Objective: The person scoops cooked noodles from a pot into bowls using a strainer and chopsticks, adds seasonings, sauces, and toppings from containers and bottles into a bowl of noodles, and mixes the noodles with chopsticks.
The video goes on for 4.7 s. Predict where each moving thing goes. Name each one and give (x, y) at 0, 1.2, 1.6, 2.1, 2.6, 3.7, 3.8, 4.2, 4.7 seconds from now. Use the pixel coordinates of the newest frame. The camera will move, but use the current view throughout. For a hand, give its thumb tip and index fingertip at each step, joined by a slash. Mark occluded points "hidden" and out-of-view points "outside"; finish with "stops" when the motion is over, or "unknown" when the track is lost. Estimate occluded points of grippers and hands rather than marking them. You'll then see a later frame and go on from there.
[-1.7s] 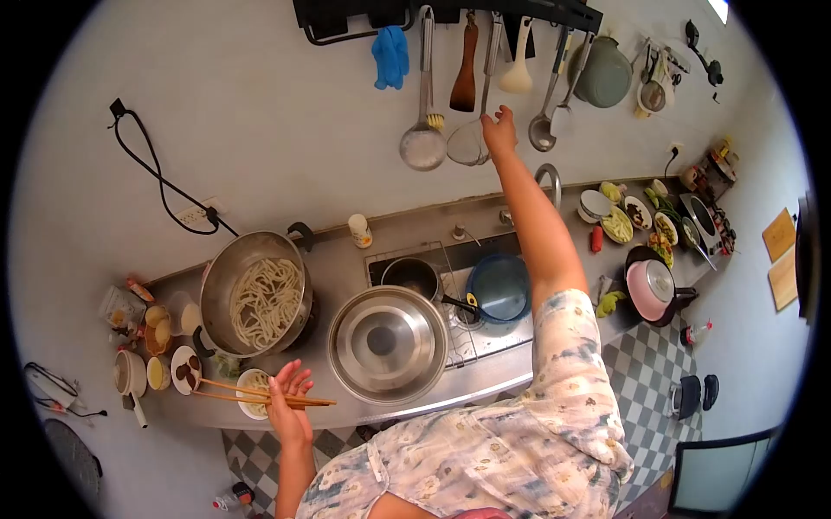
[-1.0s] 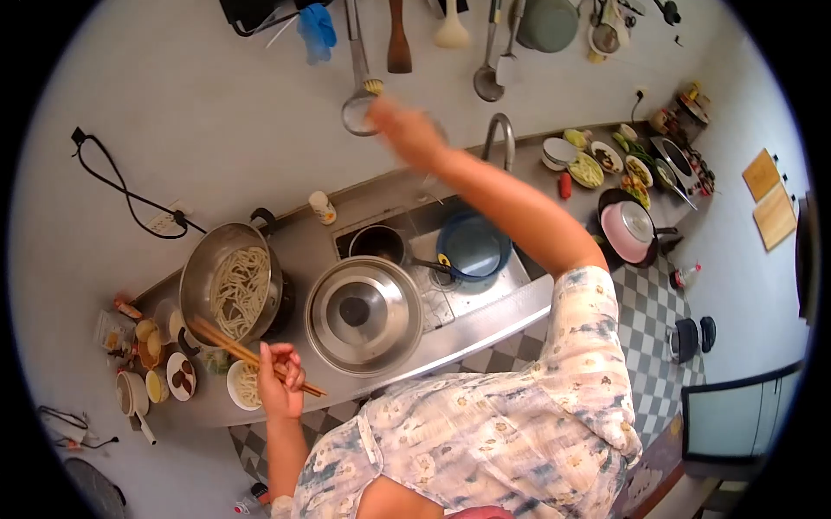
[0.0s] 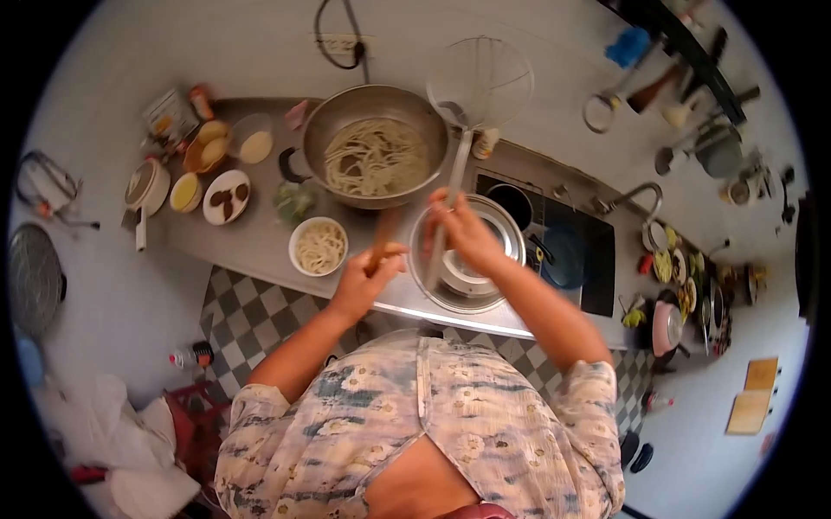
wire mesh strainer with steel handle: (467, 130) (387, 165) (362, 146) (371, 181) (375, 192) (350, 195) (348, 196) (355, 187) (347, 183)
pair of long wooden chopsticks: (382, 240) (254, 279) (260, 296) (350, 233) (391, 214) (443, 134) (432, 134) (394, 159) (399, 140)
left hand: (397, 260)/(404, 253) (272, 277)/(281, 276) (273, 297)/(278, 292) (341, 223)/(368, 238) (393, 217)/(403, 227) (354, 219)/(356, 223) (350, 223)/(352, 226) (345, 234)/(350, 234) (334, 223)/(338, 226)
right hand: (436, 205)/(432, 207) (412, 167)/(416, 173) (380, 169)/(384, 164) (387, 221)/(391, 201) (386, 228)/(397, 202) (442, 119)/(438, 122) (424, 125)/(421, 129) (381, 161)/(379, 153) (407, 124)/(396, 130)

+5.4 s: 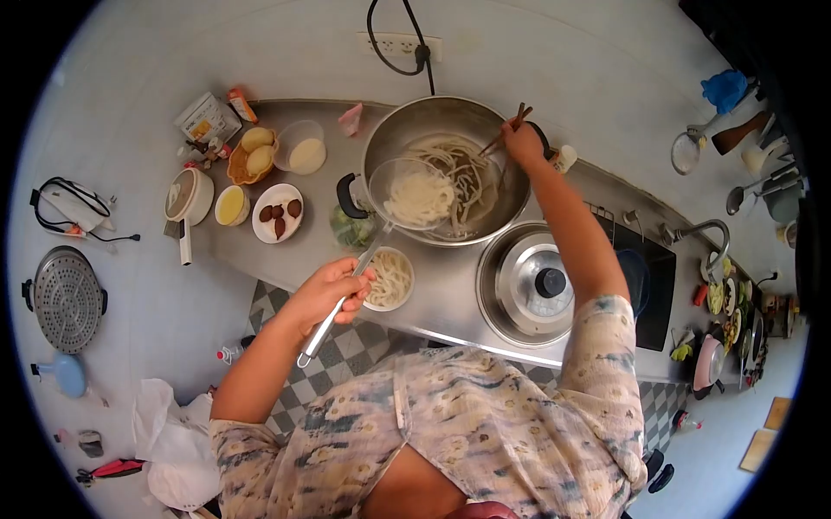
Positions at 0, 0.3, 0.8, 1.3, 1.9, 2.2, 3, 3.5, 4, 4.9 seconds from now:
wire mesh strainer with steel handle: (390, 226) (386, 227) (397, 225) (399, 223) (399, 220) (394, 216) (399, 228) (378, 198) (361, 178) (378, 195)
pair of long wooden chopsticks: (505, 134) (457, 145) (454, 135) (508, 123) (439, 135) (466, 125) (443, 134) (502, 136) (441, 176) (508, 159)
left hand: (367, 281)/(371, 279) (362, 293)/(368, 287) (372, 281)/(379, 277) (384, 273)/(389, 269) (389, 269)/(394, 265) (390, 263)/(391, 262) (388, 276)/(392, 273) (369, 268)/(373, 259) (355, 253)/(358, 245) (367, 263)/(371, 254)
right hand: (505, 122)/(506, 130) (450, 139)/(448, 147) (457, 119)/(452, 129) (507, 108)/(505, 116) (442, 118)/(438, 129) (471, 103)/(465, 118) (450, 114)/(445, 125) (500, 127)/(498, 132) (439, 159)/(437, 171) (508, 138)/(505, 148)

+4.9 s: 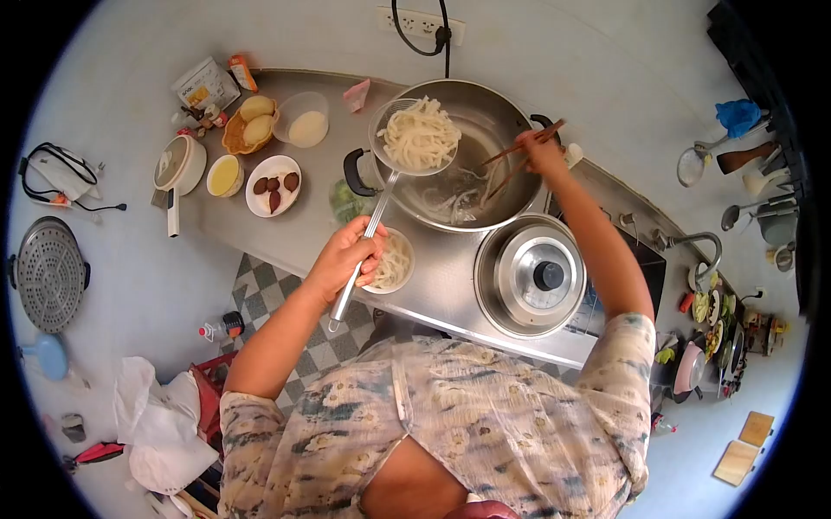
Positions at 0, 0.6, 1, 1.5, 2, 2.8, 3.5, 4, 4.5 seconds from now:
wire mesh strainer with steel handle: (396, 173) (386, 176) (390, 170) (383, 167) (388, 160) (380, 158) (393, 164) (403, 172) (390, 160)
pair of long wooden chopsticks: (522, 151) (515, 136) (551, 140) (500, 164) (539, 134) (502, 145) (489, 149) (540, 125) (479, 163)
right hand: (525, 130)/(520, 139) (527, 113)/(518, 124) (544, 124)/(536, 133) (512, 137)/(507, 151) (545, 120)/(535, 123) (513, 125)/(499, 135) (499, 137)/(496, 143) (554, 106)/(537, 111) (473, 150)/(469, 156)

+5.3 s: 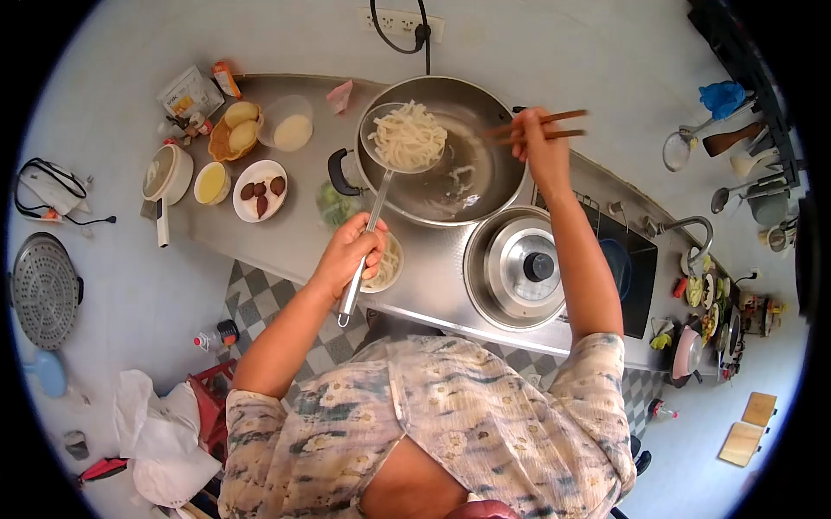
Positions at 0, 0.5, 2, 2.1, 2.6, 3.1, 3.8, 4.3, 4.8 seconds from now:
wire mesh strainer with steel handle: (390, 171) (386, 171) (368, 160) (369, 163) (382, 169) (375, 172) (392, 179) (385, 175) (405, 195)
pair of long wooden chopsticks: (532, 128) (521, 135) (469, 126) (490, 116) (501, 162) (483, 163) (515, 149) (495, 152) (483, 161)
left hand: (380, 239)/(383, 230) (380, 238)/(381, 229) (367, 234)/(368, 224) (367, 236)/(368, 227) (377, 238)/(378, 229) (371, 242)/(372, 233) (384, 246)/(387, 237) (379, 243)/(381, 234) (384, 263)/(391, 253)
right hand: (521, 117)/(510, 127) (528, 116)/(517, 125) (472, 113)/(466, 120) (495, 102)/(486, 108) (505, 143)/(498, 151) (480, 151)/(477, 161) (510, 131)/(502, 143) (495, 138)/(489, 148) (469, 147)/(461, 154)

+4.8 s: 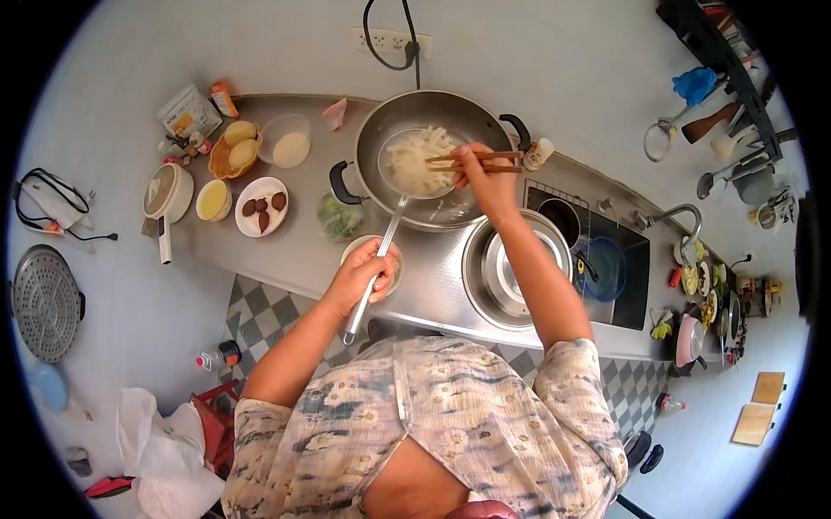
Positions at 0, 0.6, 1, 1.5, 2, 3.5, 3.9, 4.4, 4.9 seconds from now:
wire mesh strainer with steel handle: (405, 197) (407, 211) (406, 216) (406, 212) (407, 211) (419, 221) (412, 218) (418, 207) (542, 238)
pair of long wooden chopsticks: (475, 162) (479, 174) (490, 154) (483, 160) (509, 140) (484, 147) (474, 150) (516, 191) (645, 287)
left hand: (389, 261)/(395, 252) (389, 272)/(394, 266) (385, 278)/(389, 271) (383, 275)/(388, 268) (383, 276)/(388, 270) (392, 284)/(398, 278) (390, 281)/(396, 273) (390, 265)/(398, 259) (513, 289)/(517, 290)
right hand: (461, 150)/(455, 157) (476, 162)/(467, 166) (482, 139)/(474, 151) (468, 150)/(467, 165) (505, 124)/(497, 133) (472, 131)/(475, 142) (462, 131)/(459, 145) (517, 173)/(504, 181) (639, 275)/(627, 274)

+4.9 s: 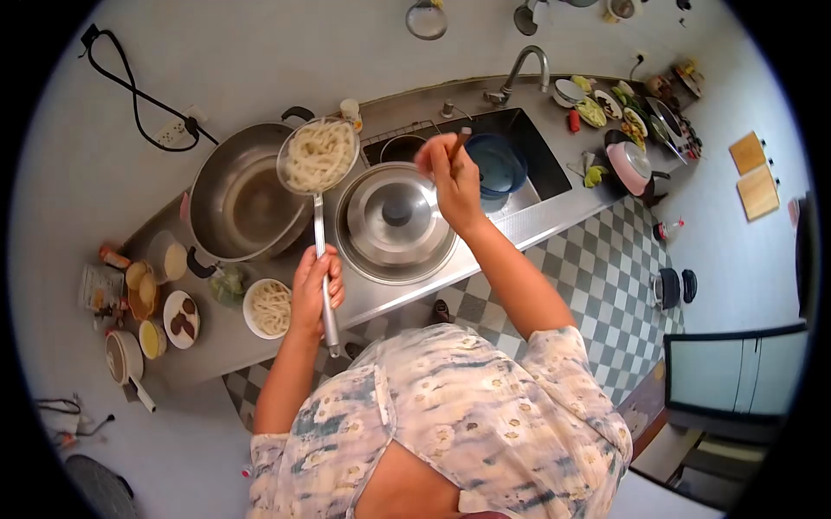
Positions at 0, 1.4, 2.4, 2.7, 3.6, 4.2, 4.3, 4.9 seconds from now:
wire mesh strainer with steel handle: (318, 195) (494, 139) (434, 175) (427, 178) stops
pair of long wooden chopsticks: (456, 151) (536, 193) (476, 214) (465, 218) (457, 217) (492, 188) (503, 176) (438, 223)
domed steel lid with black knob: (397, 219) (410, 218) (237, 183) (241, 184) stops
left hand: (326, 255)/(333, 252) (433, 207)/(425, 182) (225, 161)/(209, 142) (227, 162)/(212, 144) (230, 165)/(217, 148) (226, 176)/(203, 161) (217, 212)/(196, 200) (284, 328)/(284, 317)
right hand: (434, 146)/(424, 157) (526, 204)/(520, 196) (471, 227)/(467, 223) (460, 229)/(457, 224) (450, 225)/(458, 222) (482, 196)/(483, 197) (494, 184)/(493, 187) (462, 204)/(449, 208)

